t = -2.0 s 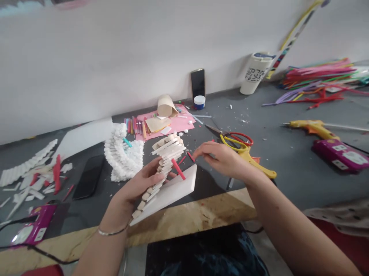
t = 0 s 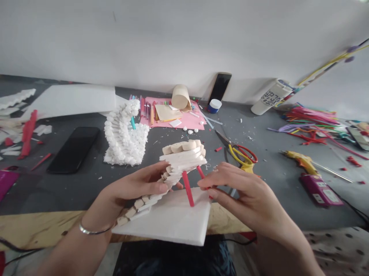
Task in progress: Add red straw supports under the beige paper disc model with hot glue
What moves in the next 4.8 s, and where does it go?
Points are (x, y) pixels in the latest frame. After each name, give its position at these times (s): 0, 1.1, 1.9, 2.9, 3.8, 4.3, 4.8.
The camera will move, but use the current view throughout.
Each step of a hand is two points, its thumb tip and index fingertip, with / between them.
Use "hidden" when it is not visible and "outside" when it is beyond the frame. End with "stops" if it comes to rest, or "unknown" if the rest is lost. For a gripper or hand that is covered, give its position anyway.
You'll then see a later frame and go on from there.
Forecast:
beige paper disc model on white base: (170, 193) (171, 199) (171, 200) (176, 169) (183, 171) (182, 171) (174, 174)
short red straw piece: (203, 179) (199, 182) (197, 182) (194, 158) (198, 165) (194, 166) (194, 160)
left hand: (168, 186)/(180, 167) (171, 187)/(182, 169) (172, 187)/(182, 168) (177, 164)/(173, 139) (178, 169)/(179, 145) (180, 171)/(179, 147) (180, 167)/(176, 146)
right hand: (207, 190)/(200, 188) (200, 193)/(195, 195) (202, 191)/(195, 191) (209, 166)/(206, 166) (190, 165)/(191, 162) (191, 168)/(194, 171) (203, 160)/(199, 161)

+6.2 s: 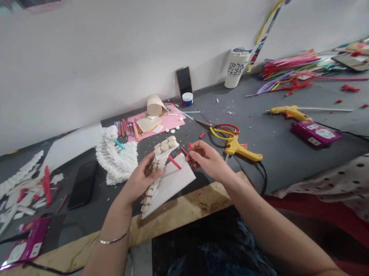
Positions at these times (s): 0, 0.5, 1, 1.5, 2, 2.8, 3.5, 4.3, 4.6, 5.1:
beige paper disc model on white base: (164, 176) (170, 173) (171, 172) (174, 169) (178, 169) (180, 169) (179, 170) (177, 171) (177, 171) (174, 173)
short red straw piece: (190, 148) (193, 148) (192, 145) (192, 148) (188, 149) (197, 150) (204, 186) stops
left hand: (163, 168)/(158, 152) (163, 171)/(158, 151) (160, 163)/(160, 151) (168, 162)/(162, 146) (185, 156)/(178, 132) (184, 155)/(181, 136) (182, 155)/(178, 136) (178, 154)/(176, 136) (178, 154)/(176, 136) (175, 153)/(173, 136)
right hand: (188, 152)/(190, 151) (189, 151)/(192, 151) (189, 149)/(191, 148) (190, 151)/(191, 150) (189, 151)/(189, 150) (200, 153)/(197, 150) (229, 157)/(227, 159) (243, 150)/(246, 144) (242, 151)/(243, 140) (248, 148)/(243, 142)

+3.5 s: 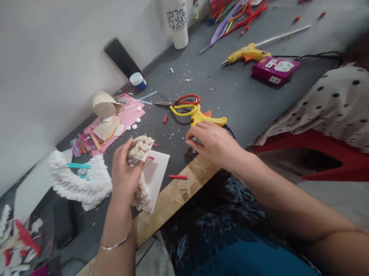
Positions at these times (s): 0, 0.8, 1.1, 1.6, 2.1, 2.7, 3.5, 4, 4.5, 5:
yellow hot glue gun: (202, 118) (200, 120) (200, 119) (200, 117) (195, 121) (188, 126) (170, 141) stops
left hand: (146, 156)/(132, 138) (141, 157)/(130, 139) (141, 157)/(130, 139) (137, 157)/(127, 141) (138, 157)/(128, 141) (142, 157)/(131, 141) stops
right hand: (190, 140)/(190, 142) (206, 124)/(208, 116) (207, 125)/(205, 112) (209, 121)/(204, 114) unknown

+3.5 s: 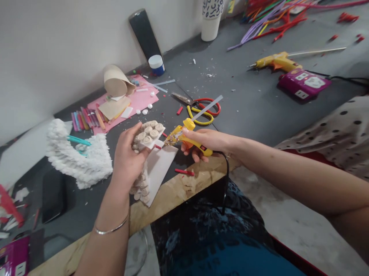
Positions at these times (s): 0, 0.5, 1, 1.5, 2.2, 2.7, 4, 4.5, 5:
yellow hot glue gun: (184, 133) (184, 133) (184, 132) (185, 132) (189, 133) (194, 132) (198, 130) stops
left hand: (150, 146)/(143, 123) (151, 146)/(143, 123) (151, 145)/(144, 124) (151, 145)/(145, 124) (155, 144)/(147, 125) (156, 148)/(145, 123) (148, 140)/(153, 130) stops
right hand: (178, 129)/(184, 153) (177, 129)/(187, 152) (177, 131)/(189, 149) (178, 129)/(185, 151) (183, 131)/(186, 152) (188, 129)/(188, 150) stops

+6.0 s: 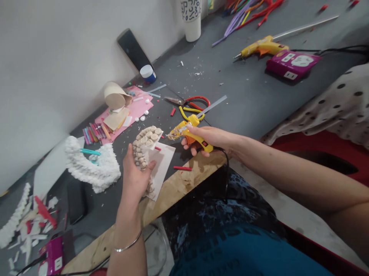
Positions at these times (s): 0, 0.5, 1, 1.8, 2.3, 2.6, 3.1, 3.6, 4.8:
beige paper disc model on white base: (153, 161) (147, 163) (134, 175) (126, 177) (122, 182) (129, 175) (146, 156) (143, 158) (139, 161)
short red straw piece: (183, 168) (183, 168) (183, 168) (183, 168) (183, 168) (183, 168) (183, 168) (183, 168) (168, 170)
yellow hot glue gun: (189, 128) (194, 122) (196, 115) (187, 133) (180, 140) (180, 139) (205, 134) (202, 132) (207, 162)
left hand: (153, 160)/(130, 143) (146, 159)/(125, 143) (136, 168)/(131, 157) (126, 175)/(127, 159) (118, 181)/(118, 163) (123, 179)/(125, 160) (142, 157)/(126, 138) (141, 163)/(126, 148) (164, 173)/(168, 172)
right hand: (182, 125)/(184, 145) (189, 120)/(188, 139) (195, 113)/(187, 133) (183, 146)/(187, 139) (186, 144)/(182, 137) (182, 147)/(182, 141) (206, 147)/(207, 141) (199, 145)/(203, 139) (202, 177)/(203, 177)

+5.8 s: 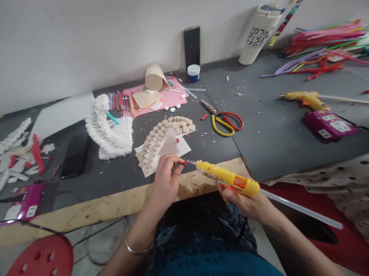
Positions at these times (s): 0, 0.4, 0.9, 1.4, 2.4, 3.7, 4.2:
short red straw piece: (182, 163) (182, 163) (181, 163) (178, 159) (185, 156) (185, 156) (182, 154)
yellow hot glue gun: (231, 179) (231, 180) (230, 180) (240, 182) (236, 207) (235, 205) (239, 204)
left hand: (180, 164)/(184, 165) (180, 164)/(184, 165) (180, 164)/(183, 164) (179, 159)/(179, 160) (185, 155)/(185, 158) (183, 155)/(183, 157) (181, 154)/(182, 156)
right hand: (218, 189)/(226, 197) (218, 189)/(226, 198) (217, 189)/(225, 197) (224, 193)/(226, 195) (217, 212)/(221, 199) (216, 207)/(222, 200) (220, 202)/(229, 198)

